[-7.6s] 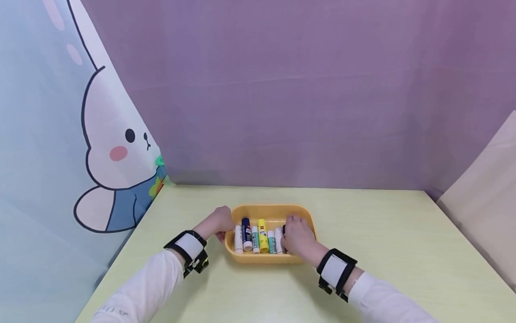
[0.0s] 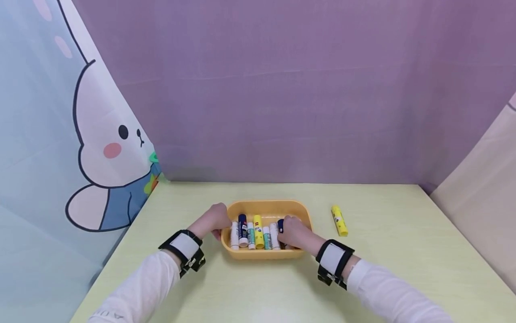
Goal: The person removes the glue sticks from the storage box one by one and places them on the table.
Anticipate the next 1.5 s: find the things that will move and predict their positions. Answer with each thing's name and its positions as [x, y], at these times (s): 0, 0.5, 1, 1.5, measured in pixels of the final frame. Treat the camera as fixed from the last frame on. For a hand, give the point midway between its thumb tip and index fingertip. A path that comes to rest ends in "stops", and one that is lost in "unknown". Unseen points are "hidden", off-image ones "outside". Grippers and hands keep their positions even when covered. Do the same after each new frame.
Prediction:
navy blue glue stick: [282, 232] [283, 233] [286, 228] [302, 207]
right hand: [281, 231] [280, 232] [281, 228] [298, 201]

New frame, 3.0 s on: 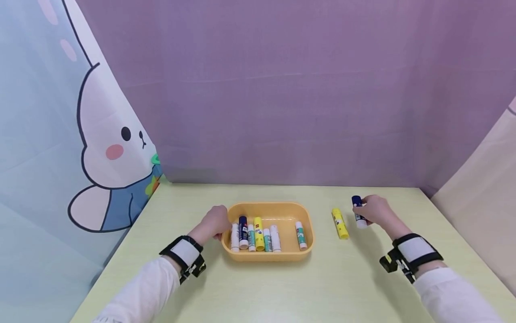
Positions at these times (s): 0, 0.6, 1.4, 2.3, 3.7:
navy blue glue stick: [359, 212] [358, 225] [352, 227] stops
right hand: [358, 207] [358, 220] [352, 222] [352, 222] [329, 182]

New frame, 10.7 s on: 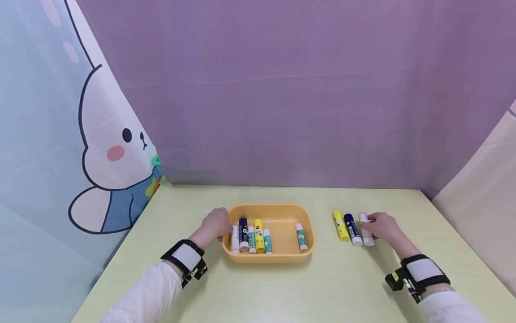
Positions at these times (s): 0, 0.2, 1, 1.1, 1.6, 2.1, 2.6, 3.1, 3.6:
right hand: [364, 222] [363, 224] [362, 226] [362, 226] [363, 226] [363, 227] [361, 218] [346, 194] [325, 175]

